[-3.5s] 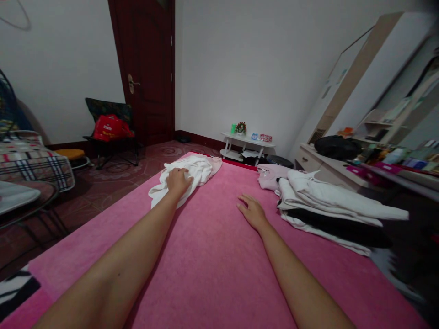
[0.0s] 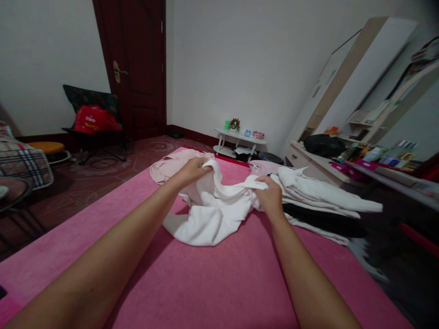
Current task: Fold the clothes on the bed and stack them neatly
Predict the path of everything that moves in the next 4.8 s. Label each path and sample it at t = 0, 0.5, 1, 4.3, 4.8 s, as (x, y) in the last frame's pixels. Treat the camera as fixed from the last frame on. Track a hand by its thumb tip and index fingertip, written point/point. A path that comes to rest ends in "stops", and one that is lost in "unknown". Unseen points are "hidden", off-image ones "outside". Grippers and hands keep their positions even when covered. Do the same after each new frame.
white sleeveless top: (216, 207) (245, 200) (236, 196) (225, 184) (225, 189)
left hand: (212, 169)/(212, 172) (202, 189)/(203, 184) (174, 151)/(177, 146) (177, 155)/(180, 154) (211, 199)/(213, 195)
right hand: (254, 187)/(255, 184) (342, 173)/(365, 175) (300, 168)/(312, 160) (262, 178)/(266, 173) (243, 205)/(242, 196)

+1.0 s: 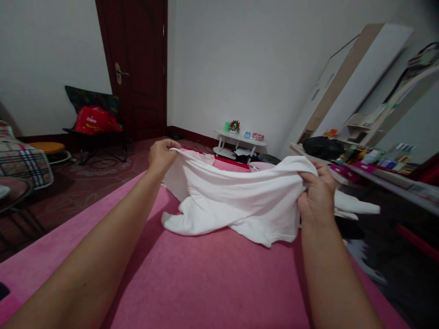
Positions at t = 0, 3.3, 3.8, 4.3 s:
white sleeveless top: (237, 197) (226, 185) (225, 190) (226, 192)
left hand: (176, 153)/(179, 148) (178, 157)/(181, 156) (211, 200)/(213, 196) (214, 200)/(218, 199)
right hand: (299, 170)/(311, 162) (262, 180)/(265, 175) (243, 206)/(242, 197) (255, 187)/(253, 189)

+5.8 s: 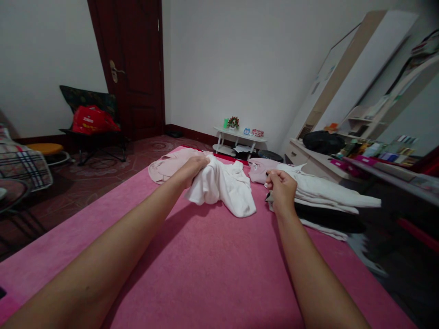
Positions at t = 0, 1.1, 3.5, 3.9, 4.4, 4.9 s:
white sleeveless top: (223, 184) (235, 177) (216, 186) (226, 195) (213, 233) (217, 233)
left hand: (213, 163)/(212, 166) (211, 155)/(210, 155) unknown
right hand: (270, 171)/(267, 172) (262, 172)/(261, 171) (242, 194)/(242, 196) (280, 227)/(279, 234) (272, 274)/(266, 264) (247, 191)/(248, 187)

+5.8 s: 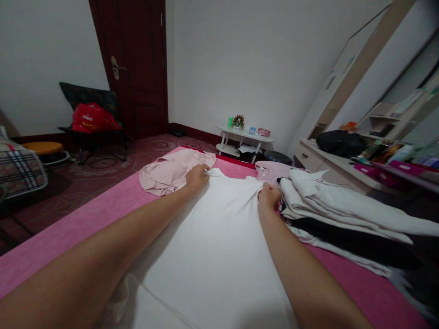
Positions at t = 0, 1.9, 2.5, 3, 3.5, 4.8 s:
white sleeveless top: (216, 249) (225, 260) (222, 257) (223, 259) (226, 258) (218, 257)
left hand: (207, 175)/(209, 170) (238, 200)/(237, 190) (223, 194)/(227, 188) (225, 196)/(227, 188) (224, 196)/(227, 188) (187, 210)/(180, 200)
right hand: (264, 186)/(261, 185) (257, 192)/(253, 181) (271, 206)/(266, 203) (268, 209)/(265, 204) (272, 214)/(269, 215) (288, 279)/(300, 286)

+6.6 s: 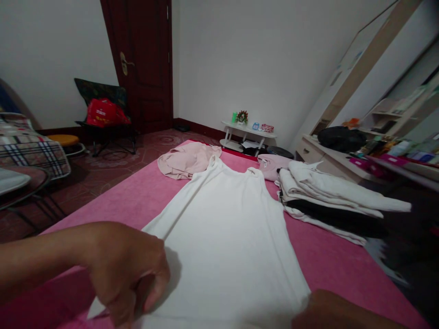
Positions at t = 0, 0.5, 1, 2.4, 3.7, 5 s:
white sleeveless top: (223, 242) (223, 239) (223, 239) (215, 254) (216, 255) (220, 237)

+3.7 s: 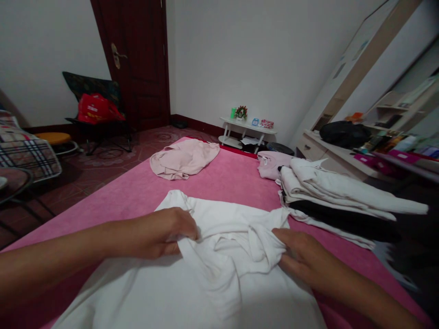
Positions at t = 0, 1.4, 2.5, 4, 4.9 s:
white sleeveless top: (213, 265) (218, 241) (206, 248) (232, 249) (238, 249)
left hand: (187, 254)/(195, 253) (199, 177)/(211, 173) (143, 238)/(129, 232) (222, 194)/(223, 184) (249, 212)/(253, 211)
right hand: (282, 259)/(269, 258) (268, 180)/(265, 181) (212, 190)/(206, 182) (232, 211)/(226, 205) unknown

